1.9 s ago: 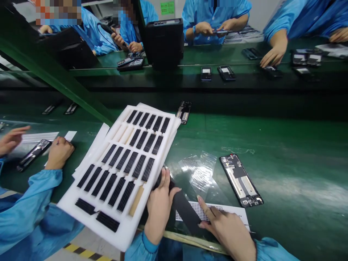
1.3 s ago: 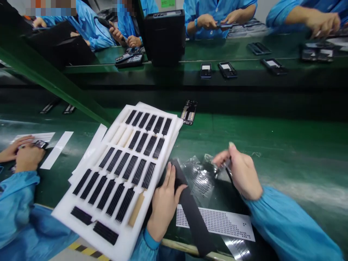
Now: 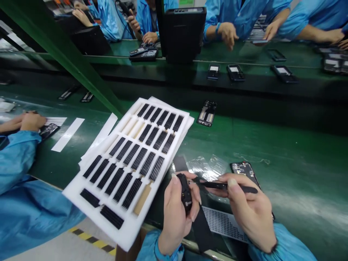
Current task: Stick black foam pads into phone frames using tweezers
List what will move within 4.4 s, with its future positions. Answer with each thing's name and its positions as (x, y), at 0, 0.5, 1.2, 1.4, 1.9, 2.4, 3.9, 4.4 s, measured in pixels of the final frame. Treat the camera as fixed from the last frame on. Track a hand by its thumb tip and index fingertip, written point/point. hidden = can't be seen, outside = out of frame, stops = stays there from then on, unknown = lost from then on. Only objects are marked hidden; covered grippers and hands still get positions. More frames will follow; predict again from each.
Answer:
black tweezers: (226, 186) (227, 194) (222, 159) (220, 160) (220, 160) (219, 160) (265, 224) (201, 191)
small black plastic module: (185, 191) (190, 200) hidden hidden hidden hidden (221, 227) hidden
left hand: (176, 175)/(193, 179) (185, 183)/(201, 188) (186, 179)/(195, 162) (186, 178)/(195, 161) (187, 177)/(195, 161) (188, 173)/(195, 161) (226, 223)/(231, 210) (167, 234)/(178, 213)
right hand: (228, 182)/(220, 181) (227, 189)/(218, 188) (219, 154)/(215, 158) (217, 156)/(212, 159) (216, 157)/(212, 160) (216, 157)/(211, 159) (279, 214)/(262, 219) (206, 183)/(200, 191)

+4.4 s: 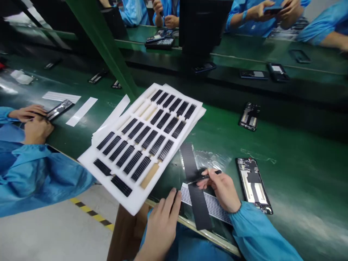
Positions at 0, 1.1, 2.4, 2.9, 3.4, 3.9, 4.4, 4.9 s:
black tweezers: (206, 176) (197, 188) (269, 167) (309, 170) (293, 185) (277, 199) stops
left hand: (167, 209)/(179, 194) (173, 206)/(182, 189) (241, 204)/(256, 196) (248, 207)/(267, 203) (245, 204)/(258, 199) (249, 210)/(264, 204) (245, 204)/(262, 198) (254, 207)/(266, 199)
right hand: (211, 168)/(203, 176) (198, 190)/(187, 185) (270, 165)/(257, 164) (320, 157)/(299, 151) (282, 186)/(285, 193) (269, 205)/(279, 209) (274, 209)/(281, 211) (274, 208)/(281, 210)

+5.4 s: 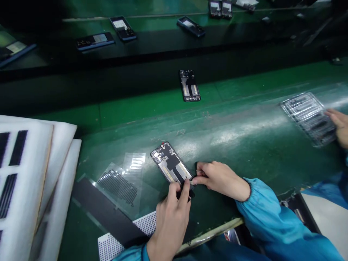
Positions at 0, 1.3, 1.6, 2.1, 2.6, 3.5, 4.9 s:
black phone frame with silver plate: (172, 166) (172, 166) (172, 166) (172, 166) (172, 166) (179, 167) (175, 90)
black phone frame with silver plate: (190, 85) (190, 85) (190, 85) (190, 85) (190, 85) (190, 85) (204, 102)
small black plastic module: (189, 194) (184, 198) (183, 196) (184, 191) (188, 189) (196, 188) (177, 104)
left hand: (183, 197)/(189, 181) (170, 218)/(184, 193) (178, 223)/(188, 196) (179, 198)/(179, 184) (180, 199)/(181, 186) (172, 185)/(173, 162) unknown
right hand: (192, 179)/(200, 177) (192, 177)/(201, 170) (193, 178)/(201, 170) (195, 178)/(202, 172) (193, 178)/(200, 173) (198, 175)/(198, 175) (195, 102)/(205, 89)

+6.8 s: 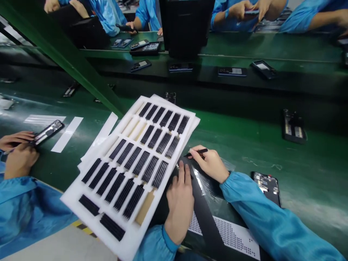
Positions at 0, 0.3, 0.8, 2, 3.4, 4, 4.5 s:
black tweezers: (196, 152) (198, 151) (227, 181) (235, 166) (243, 186) (258, 224) (258, 219)
small black plastic module: hidden hidden (187, 180) (195, 178) (202, 187) (208, 214) (178, 227)
left hand: (179, 186)/(185, 166) (179, 185)/(186, 167) (191, 179)/(195, 173) (190, 182)/(197, 169) (207, 184)/(210, 179) (217, 218)/(221, 203) (184, 232)/(185, 207)
right hand: (191, 150)/(189, 154) (191, 148)/(190, 153) (221, 173)/(210, 172) (231, 161)/(223, 164) (237, 181)/(225, 181) (247, 216)/(231, 212) (249, 216)/(234, 213)

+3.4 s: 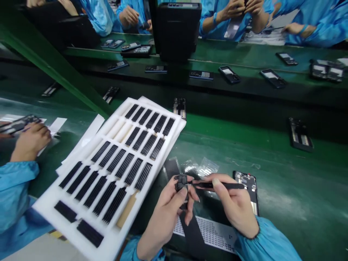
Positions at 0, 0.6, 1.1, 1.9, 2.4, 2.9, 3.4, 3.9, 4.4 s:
black tweezers: (219, 186) (227, 221) (230, 217) (187, 219) (178, 206) (282, 181) (265, 177) (270, 187) hidden
small black plastic module: (182, 188) (185, 214) (157, 230) hidden hidden (162, 214) hidden hidden hidden
left hand: (187, 185)/(191, 180) (192, 217)/(198, 203) (162, 235)/(166, 209) (151, 243)/(165, 214) (151, 243)/(166, 214) (166, 221)/(170, 206) (229, 225)/(248, 217) (238, 225)/(256, 223) (240, 226)/(258, 225)
right hand: (213, 181)/(204, 182) (218, 214)/(205, 211) (222, 214)/(211, 212) (182, 218)/(177, 216) (171, 208)/(168, 210) (286, 177)/(270, 174) (263, 173)/(249, 169) (267, 184)/(254, 179) (289, 258)/(265, 233)

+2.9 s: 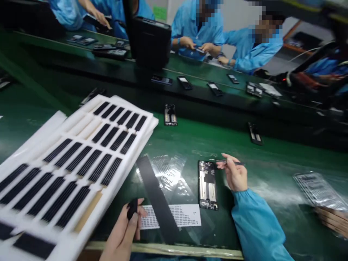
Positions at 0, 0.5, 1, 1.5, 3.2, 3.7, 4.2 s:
black tweezers: (228, 163) (219, 163) (222, 170) hidden hidden (215, 161) (152, 150)
black phone frame with silver plate: (171, 115) (171, 115) (171, 115) (171, 115) (200, 139) (214, 182) (214, 182)
small black plastic module: hidden hidden hidden hidden (112, 238) (134, 197) hidden
left hand: (135, 215)/(142, 202) (195, 207)/(209, 197) (202, 205)/(215, 201) (204, 206)/(216, 202) (114, 233)/(120, 223) (132, 205)/(141, 189) (136, 183)/(144, 165)
right hand: (230, 159)/(222, 160) (218, 160)/(210, 159) (220, 167)/(212, 165) (236, 222)/(221, 207) (193, 139)/(207, 134) (206, 155)/(201, 167) (143, 149)/(147, 153)

